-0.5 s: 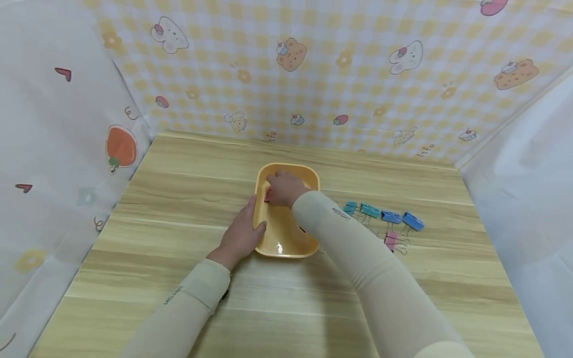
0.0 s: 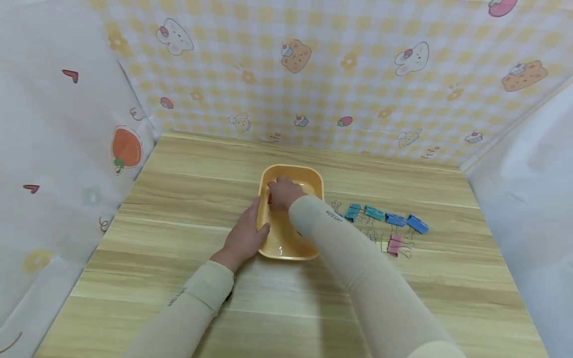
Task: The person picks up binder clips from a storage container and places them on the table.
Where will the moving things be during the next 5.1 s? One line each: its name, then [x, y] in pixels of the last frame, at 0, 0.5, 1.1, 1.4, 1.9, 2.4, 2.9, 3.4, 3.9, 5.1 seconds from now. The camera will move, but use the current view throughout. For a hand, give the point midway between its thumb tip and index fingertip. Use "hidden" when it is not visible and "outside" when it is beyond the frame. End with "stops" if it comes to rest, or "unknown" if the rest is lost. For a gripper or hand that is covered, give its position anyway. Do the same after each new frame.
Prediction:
pink binder clip: hidden hidden hidden hidden hidden hidden [272, 200] [279, 194] [288, 191] [324, 208]
right hand: [267, 196] [265, 197] [265, 198] [266, 200] [268, 210] [270, 209] [272, 202] [277, 191] [285, 189] [319, 205]

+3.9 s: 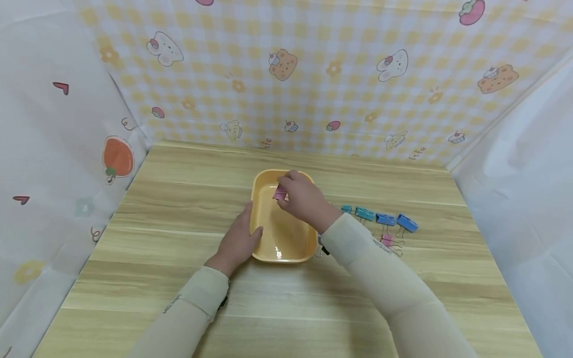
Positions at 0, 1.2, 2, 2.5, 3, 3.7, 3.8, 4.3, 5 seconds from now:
pink binder clip: [279, 194] [315, 209] [347, 216] [375, 222] [389, 229] [400, 235] [400, 236] [408, 236] [415, 240]
right hand: [276, 192] [310, 207] [343, 213] [371, 220] [384, 229] [395, 236] [396, 236] [405, 238] [413, 241]

